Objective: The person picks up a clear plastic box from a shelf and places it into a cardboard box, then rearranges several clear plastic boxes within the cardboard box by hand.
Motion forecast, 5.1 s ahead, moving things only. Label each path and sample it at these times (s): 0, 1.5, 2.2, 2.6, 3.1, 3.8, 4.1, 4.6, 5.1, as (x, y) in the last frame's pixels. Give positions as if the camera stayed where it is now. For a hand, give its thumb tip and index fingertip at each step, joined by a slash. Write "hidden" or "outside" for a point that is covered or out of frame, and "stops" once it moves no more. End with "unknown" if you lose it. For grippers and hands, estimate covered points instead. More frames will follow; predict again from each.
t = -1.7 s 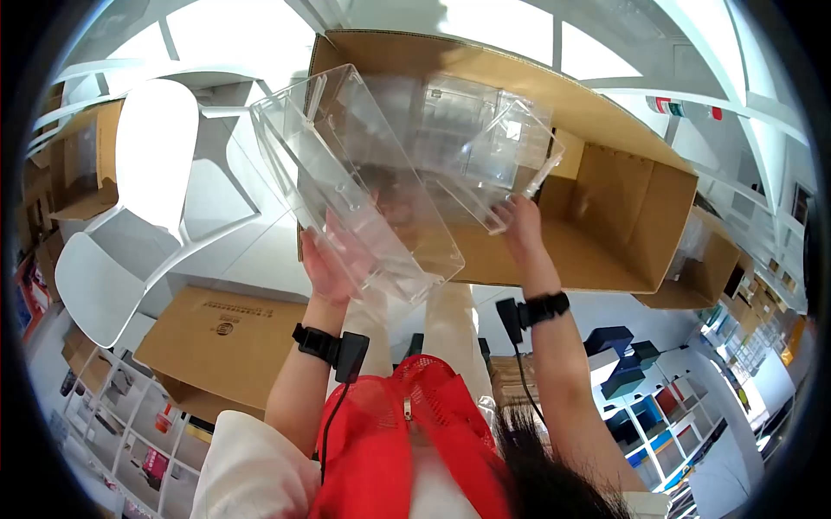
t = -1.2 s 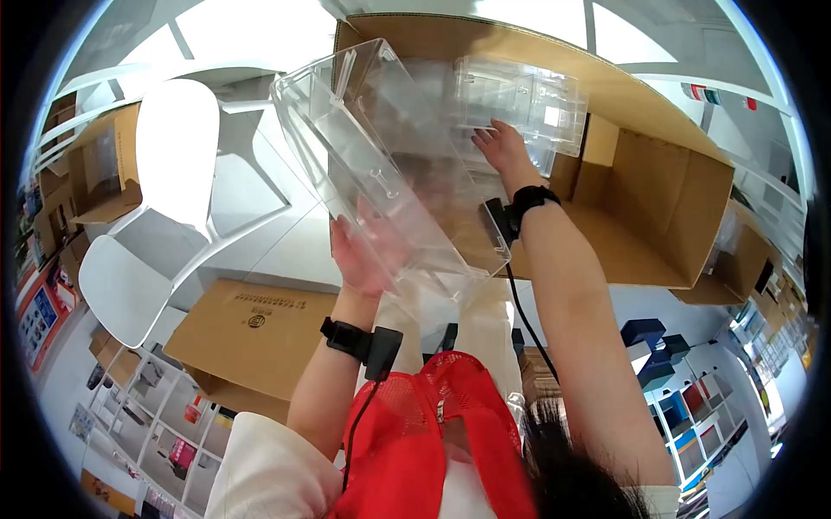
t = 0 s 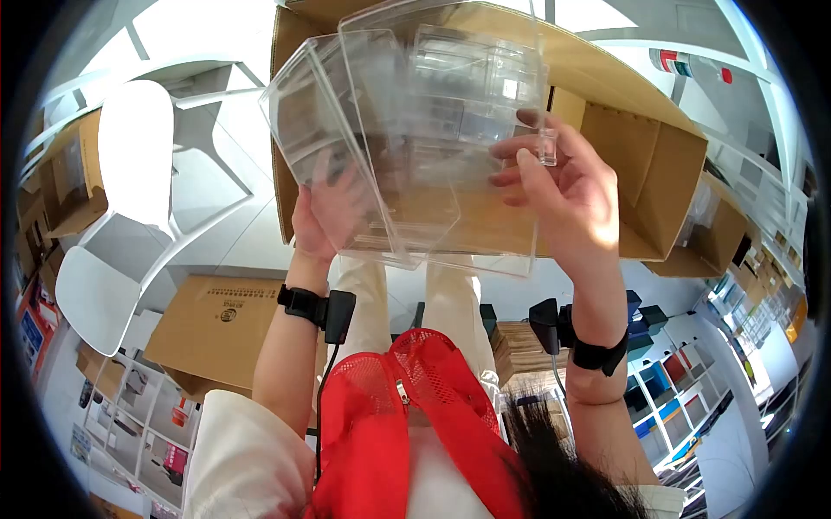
stack of clear plastic boxes: (348, 149) (371, 130) (316, 142) (328, 137) (339, 149) (376, 139) (394, 139) (413, 147) (450, 123)
clear plastic box: (452, 134) (491, 72) hidden hidden hidden hidden hidden hidden hidden
clear plastic box with label: hidden (426, 136) (480, 80) (515, 124) (486, 82) (496, 75) stops
left hand: (301, 183)/(332, 146) (332, 169)/(368, 135) (277, 178)/(328, 132) (276, 174)/(327, 134) (287, 185)/(344, 150) (319, 170)/(349, 141) (334, 176)/(363, 142) (345, 180)/(367, 150) (396, 160)/(396, 140)
right hand: (526, 155)/(520, 116) (434, 198)/(446, 139) (462, 93)/(455, 97) (537, 149)/(530, 151) (480, 101)/(466, 100) (447, 141)/(469, 92) (439, 148)/(455, 95) (465, 158)/(480, 102) (432, 192)/(462, 112)

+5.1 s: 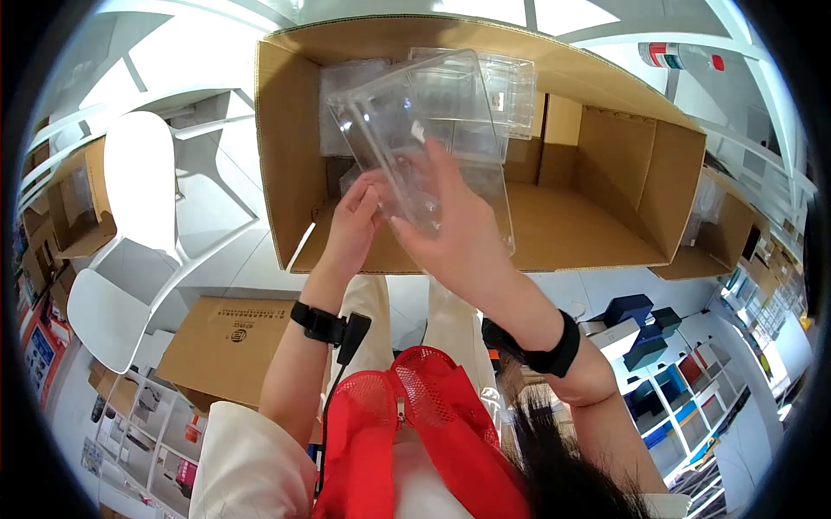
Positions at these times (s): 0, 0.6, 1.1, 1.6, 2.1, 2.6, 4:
stack of clear plastic boxes: (426, 145) (396, 157) (353, 171) (352, 157) (352, 144) (353, 139) (351, 137)
clear plastic box with label: (476, 92) (476, 92) (476, 92) (511, 109) (379, 143) (363, 137) (343, 127)
left hand: (378, 186)/(381, 165) (353, 154)/(333, 143) (319, 153)/(306, 143) (333, 118)/(311, 114) (349, 112)/(321, 112) (330, 104)/(308, 94) (358, 142)/(329, 115)
right hand: (406, 218)/(429, 136) (376, 203)/(368, 165) (482, 121)/(477, 139) (509, 142)/(505, 145) (376, 179)/(440, 146) (352, 149)/(413, 95) (322, 125)/(339, 52)

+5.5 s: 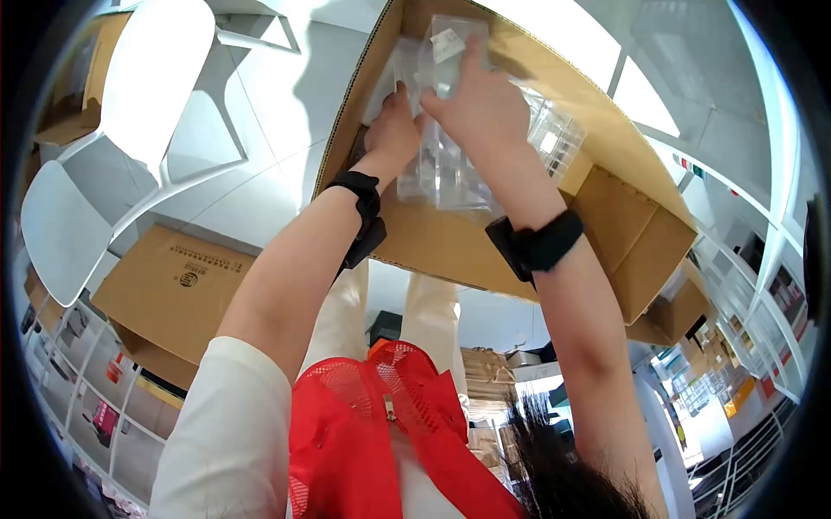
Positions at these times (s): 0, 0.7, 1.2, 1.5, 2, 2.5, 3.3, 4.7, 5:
stack of clear plastic boxes: (417, 119) (434, 133) (442, 135) (434, 134) (421, 141) (418, 141) (432, 137) (423, 130) (421, 126)
clear plastic box with label: (460, 113) (520, 162) (503, 160) (484, 141) (467, 138) (449, 134) (486, 146) (545, 144) (536, 134)
left hand: (423, 117)/(399, 85) (437, 111)/(397, 86) (440, 118)/(399, 90) (431, 111)/(404, 96) (406, 109)/(394, 111) (408, 108)/(374, 83) (429, 109)/(398, 73) (400, 136)/(391, 99) (401, 136)/(391, 100)
right hand: (429, 96)/(482, 36) (534, 174)/(615, 135) (503, 162)/(578, 116) (482, 139)/(542, 83) (458, 145)/(498, 80) (426, 128)/(472, 63) (472, 150)/(537, 92) (525, 148)/(555, 142) (397, 122)/(426, 101)

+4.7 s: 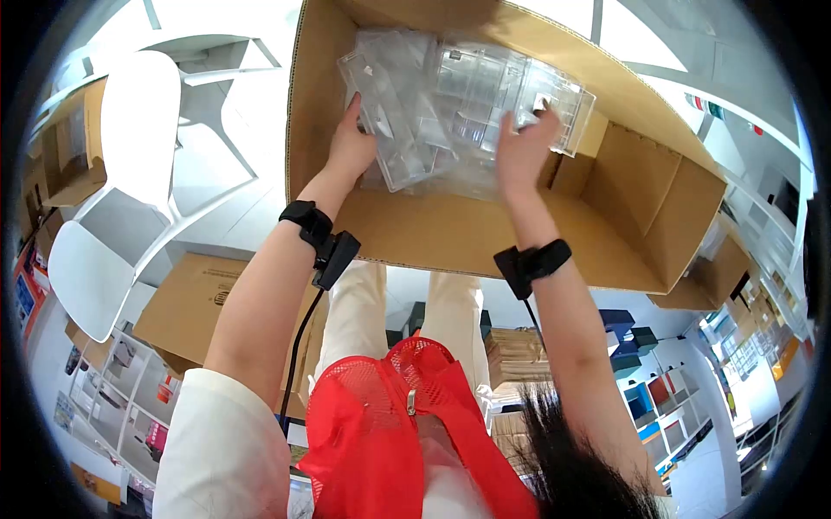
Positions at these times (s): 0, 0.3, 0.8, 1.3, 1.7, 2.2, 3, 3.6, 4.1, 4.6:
stack of clear plastic boxes: (396, 119) (390, 116) (390, 100) (380, 100) (377, 92) (379, 92) (385, 93) (390, 90) (386, 88) (387, 95)
left hand: (372, 131)/(357, 96) (370, 131)/(355, 97) (371, 122)/(358, 91) (373, 121)/(361, 88) (368, 119)/(360, 80) (369, 112)/(358, 81) (360, 108)/(354, 77) (363, 108)/(358, 85) (362, 89)/(359, 85) (371, 80)/(343, 83)
right hand: (502, 114)/(537, 101) (363, 118)/(390, 89) (362, 110)/(376, 68) (365, 104)/(373, 52) (361, 91)/(374, 34) (344, 94)/(354, 44) (349, 92)/(368, 40) (353, 97)/(367, 53) (362, 101)/(380, 65) (521, 120)/(515, 127)

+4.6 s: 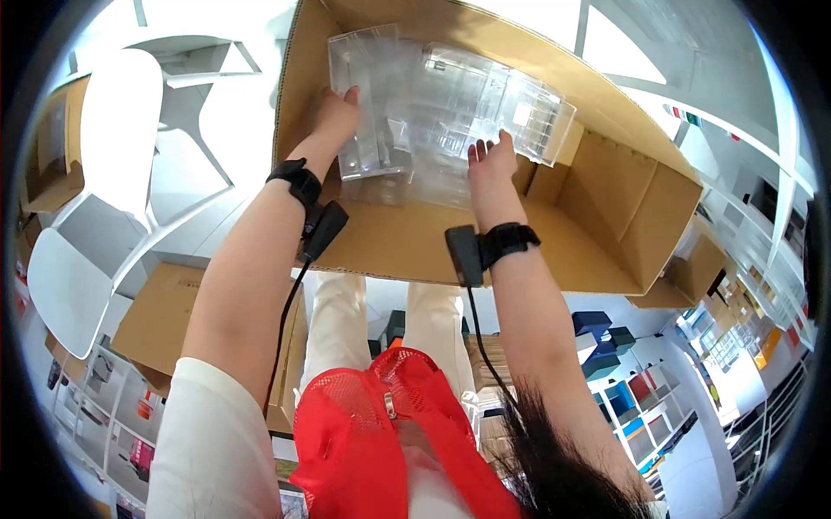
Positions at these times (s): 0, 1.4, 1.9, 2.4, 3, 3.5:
stack of clear plastic boxes: (370, 104) (386, 111) (381, 117) (373, 118) (374, 122) (361, 117)
clear plastic box with label: (513, 110) (436, 108) (406, 113) (373, 102) (379, 106) (384, 99)
left hand: (356, 88)/(326, 91) (373, 103)/(358, 98) (372, 111)/(354, 104) (367, 108)/(346, 94) (370, 129)/(337, 96) (366, 119)/(366, 67)
right hand: (503, 130)/(496, 136) (389, 133)/(501, 59) (380, 106)/(427, 30) (328, 99)/(379, 24) (339, 99)/(380, 29) (342, 88)/(385, 18)

